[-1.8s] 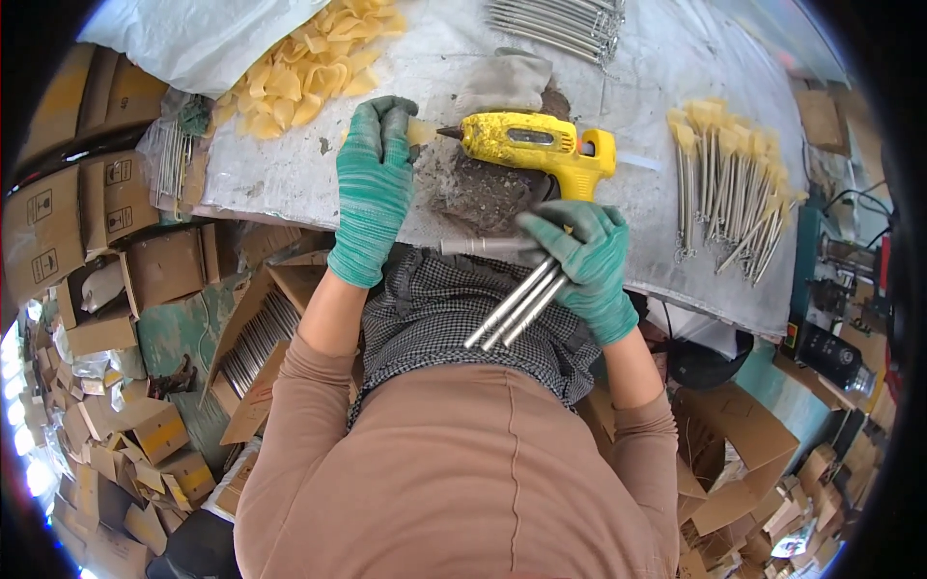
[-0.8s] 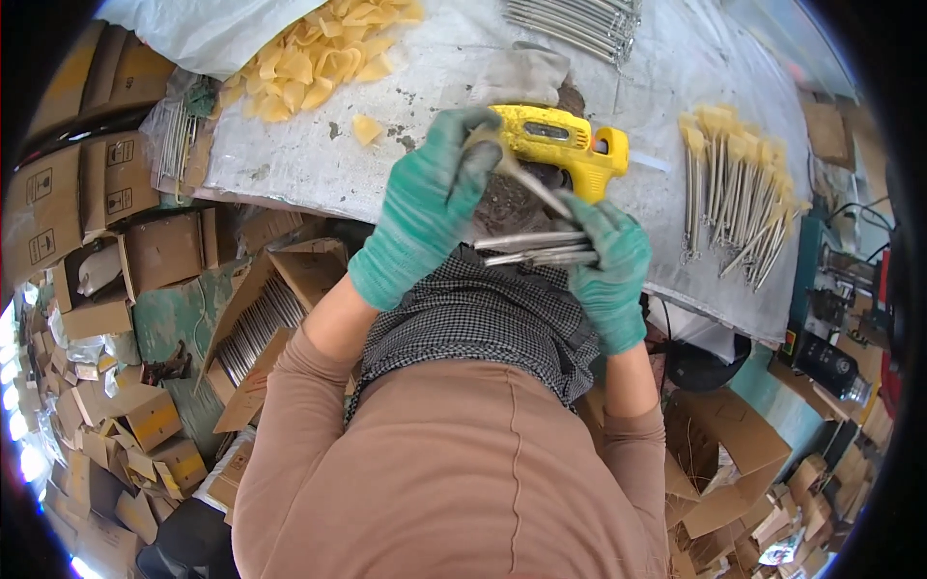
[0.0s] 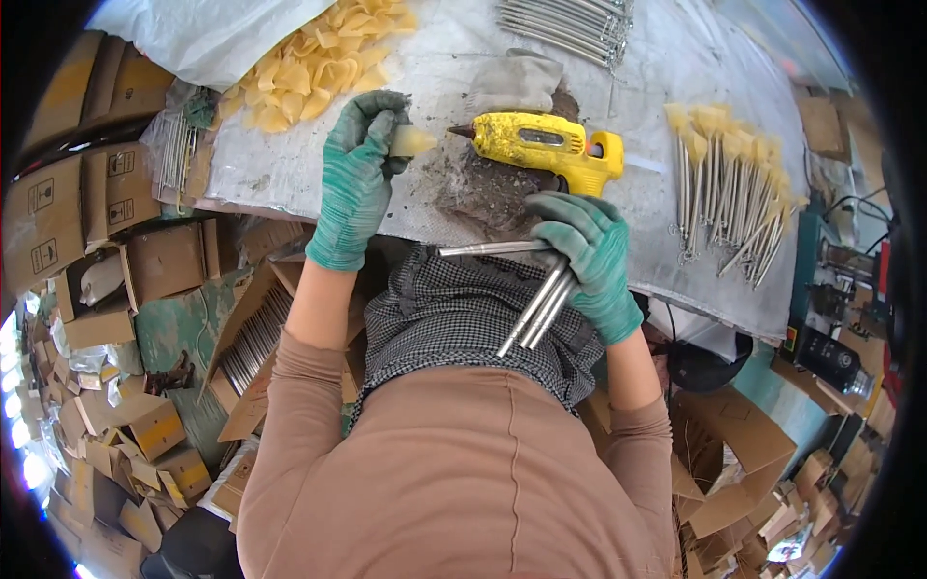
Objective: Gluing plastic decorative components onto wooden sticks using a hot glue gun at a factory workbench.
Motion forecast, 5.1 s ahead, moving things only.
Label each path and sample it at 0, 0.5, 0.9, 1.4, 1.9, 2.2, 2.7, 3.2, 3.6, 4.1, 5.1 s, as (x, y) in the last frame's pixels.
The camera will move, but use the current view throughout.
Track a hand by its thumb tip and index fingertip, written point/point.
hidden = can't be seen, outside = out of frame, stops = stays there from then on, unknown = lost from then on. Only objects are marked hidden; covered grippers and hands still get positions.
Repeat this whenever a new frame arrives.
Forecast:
bunch of metal rods: (543, 304) (550, 308) (544, 310) (530, 249) (520, 269) (649, 229) (763, 270) (746, 163) (745, 94) (759, 104) (731, 144)
pile of yellow-tipped metal rods: (730, 182) (730, 182) (730, 182) (730, 182) (730, 182) (730, 182) (730, 183) (736, 129) (734, 64) stops
pile of yellow plastic pieces: (311, 65) (311, 65) (311, 65) (311, 65) (311, 65) (311, 65) (311, 65) (311, 65) (311, 65) (311, 65) (369, 43)
yellow plastic piece: (411, 140) (424, 130) (432, 128) (434, 136) (586, 122) (640, 124) hidden hidden hidden hidden hidden
metal rod: (497, 248) (497, 249) (490, 253) (509, 174) (509, 207) (656, 184) hidden hidden hidden hidden hidden
left hand: (393, 116)/(400, 105) (403, 103)/(416, 91) (418, 97)/(436, 82) (424, 101)/(441, 85) (457, 124)/(467, 102) (392, 115)/(387, 72) (675, 270)/(694, 181) (719, 189)/(723, 113) (728, 112)/(722, 46) (656, 36)/outside (327, 45)/(288, 29)
right hand: (539, 243)/(547, 227) (530, 262)/(542, 236) (527, 268)/(539, 247) (550, 224)/(555, 197) (542, 243)/(544, 222) (657, 246)/(665, 201) (759, 263)/(779, 250) (745, 168)/(762, 143) (745, 99)/(756, 77) (757, 108)/(771, 91) (721, 154)/(727, 150)

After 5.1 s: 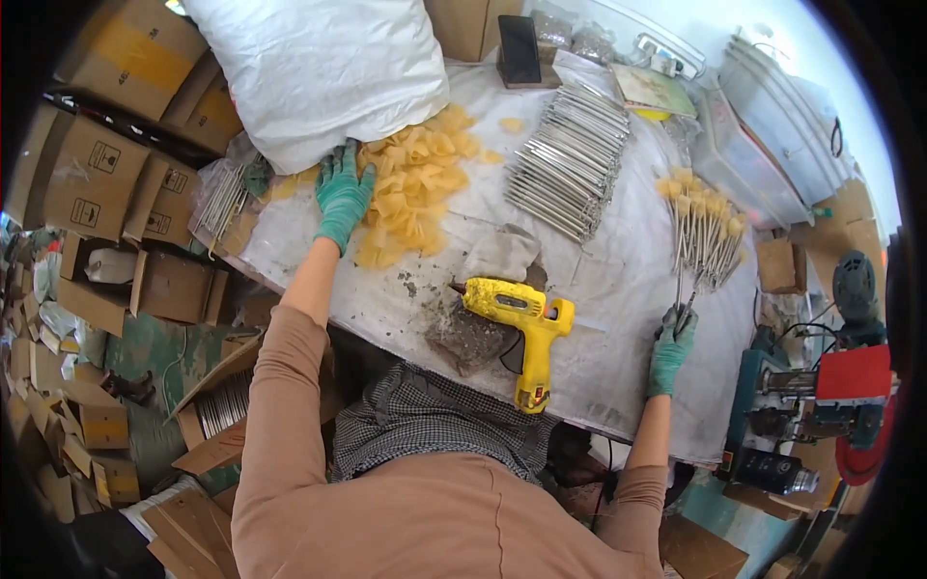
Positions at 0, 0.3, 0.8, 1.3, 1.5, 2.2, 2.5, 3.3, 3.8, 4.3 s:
bunch of metal rods: (681, 301) (668, 301) (588, 263) (613, 287) (526, 445) (512, 404) (508, 403) (494, 414) stops
pile of yellow plastic pieces: (408, 185) (412, 181) (419, 190) (416, 198) (418, 209) stops
yellow plastic piece: hidden hidden hidden hidden hidden hidden (397, 260) (428, 289) (437, 287) (437, 285)
metal rod: hidden hidden hidden hidden (483, 417) (481, 370) (480, 368) (461, 386) stops
left hand: (374, 168)/(349, 139) (378, 138)/(350, 108) (398, 151)/(385, 135) (393, 241)/(388, 224) (399, 236)/(390, 225) (397, 250)/(398, 247) (385, 249)/(392, 250) (417, 276)/(426, 275) (426, 273)/(436, 276) (424, 269)/(433, 271)
right hand: (670, 310)/(676, 306) (665, 316)/(669, 310) (599, 272)/(601, 244) (609, 307)/(603, 294) (523, 396)/(518, 383) (507, 382)/(510, 357) (507, 379)/(508, 356) (495, 385)/(499, 369) stops

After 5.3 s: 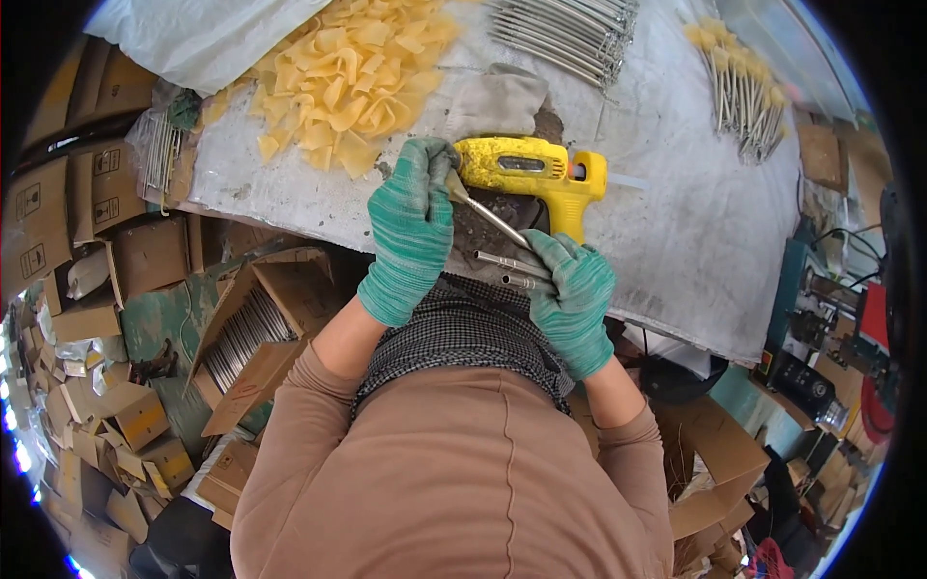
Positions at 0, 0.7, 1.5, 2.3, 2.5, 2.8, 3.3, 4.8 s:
bunch of metal rods: (521, 272) (662, 256) (678, 242) (689, 268) (658, 193) (605, 54) (574, 39) (586, 55)
yellow plastic piece: (453, 185) (605, 142) (681, 177) (701, 180) stops
metal rod: (500, 224) (616, 209) (660, 219) (694, 227) (692, 238) stops
left hand: (434, 160)/(444, 151) (418, 89)/(404, 65) (375, 95)/(379, 72) (387, 129)/(373, 106) (391, 120)/(383, 100) unknown
right hand: (527, 264)/(528, 235) (632, 245)/(608, 234) (664, 259)/(676, 246) (680, 261)/(704, 253) (655, 204)/(675, 178) (583, 89)/(580, 58) (557, 66)/(548, 37) (576, 75)/(589, 56)

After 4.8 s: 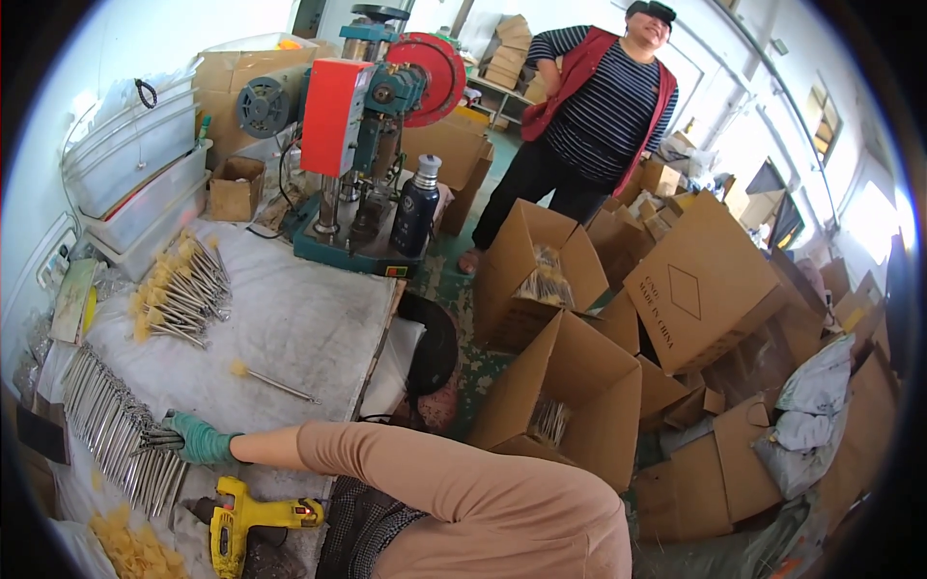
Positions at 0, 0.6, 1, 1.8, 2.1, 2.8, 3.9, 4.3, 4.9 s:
bunch of metal rods: (162, 436) (139, 422) (156, 410) (260, 426) (261, 432) (258, 453) (264, 423) (256, 429) (260, 421)
right hand: (177, 448)/(163, 433) (153, 442)/(139, 413) (156, 437)/(145, 402) (264, 448)/(257, 420) (263, 449)/(257, 426) (276, 459)/(259, 439) (262, 442)/(259, 425) (261, 444)/(256, 421) (269, 440)/(257, 419)

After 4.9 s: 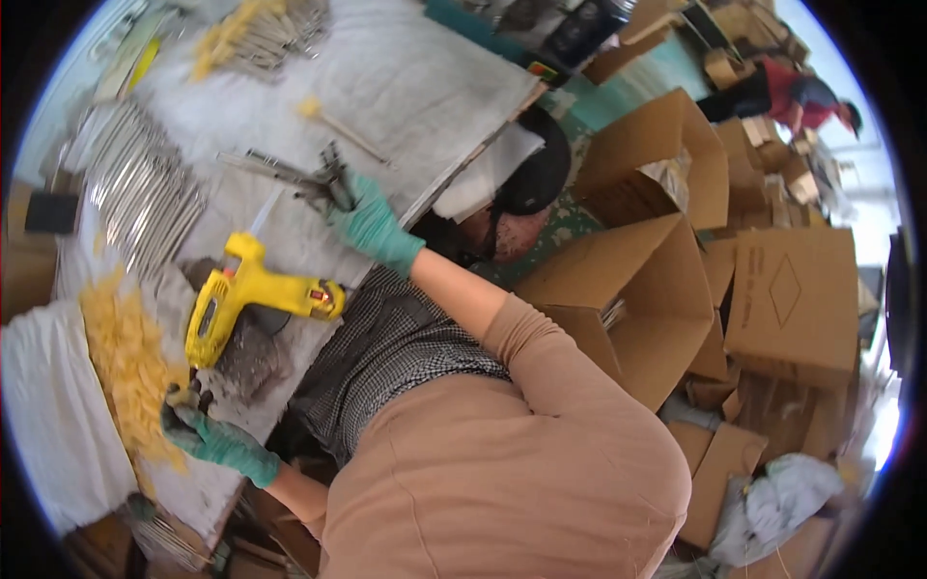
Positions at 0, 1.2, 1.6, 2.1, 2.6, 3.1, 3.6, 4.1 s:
bunch of metal rods: (311, 181) (352, 384) (355, 385) (349, 369) (338, 382) (331, 402) (336, 392) (372, 190)
yellow plastic piece: hidden (199, 395) (199, 394) (212, 404) (211, 415) (208, 423) (219, 426) (257, 181)
metal rod: hidden (295, 411) (292, 408) (279, 388) (256, 387) (252, 389) (267, 387) (311, 196)
left hand: (175, 403)/(168, 395) (192, 397)/(192, 380) (190, 397)/(191, 382) (205, 402)/(205, 390) (197, 411)/(201, 397) (195, 419)/(198, 407) (210, 414)/(209, 404) (215, 417)/(196, 405)
right hand: (314, 205)/(310, 177) (312, 357)/(296, 350) (321, 357)/(299, 352) (304, 353)/(288, 339) (310, 356)/(274, 348) (316, 357)/(276, 355) (330, 371)/(287, 354) (362, 191)/(347, 175)

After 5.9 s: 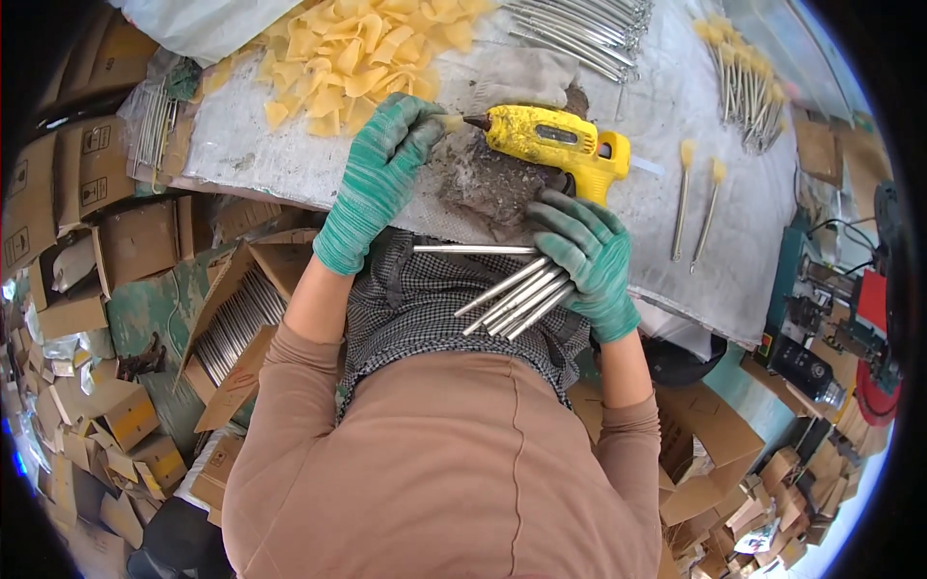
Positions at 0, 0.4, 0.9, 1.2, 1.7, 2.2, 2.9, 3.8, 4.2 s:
bunch of metal rods: (521, 297) (529, 297) (548, 258) (567, 287) (633, 279) (715, 253) (638, 252) (526, 301) (517, 301)
yellow plastic piece: (448, 123) (447, 121) (458, 133) (470, 162) (477, 163) (668, 147) (677, 152) stops
yellow plastic piece: hidden hidden hidden hidden hidden hidden (430, 93) (445, 122) (444, 121)
metal rod: (477, 249) (486, 244) (529, 174) (544, 202) (547, 227) (669, 215) stops
left hand: (435, 130)/(439, 124) (435, 128)/(443, 118) (446, 141)/(452, 125) (450, 167)/(468, 151) (500, 184)/(514, 137) (385, 94)/(413, 66) (405, 91)/(425, 67) (427, 99)/(435, 97) (426, 97)/(431, 96)
right hand: (538, 261)/(546, 242) (543, 259)/(545, 230) (566, 248)/(577, 199) (582, 270)/(588, 215) (572, 280)/(582, 239) (699, 242)/(713, 234) (597, 219)/(618, 202) (534, 260)/(541, 236) (536, 263)/(536, 235)

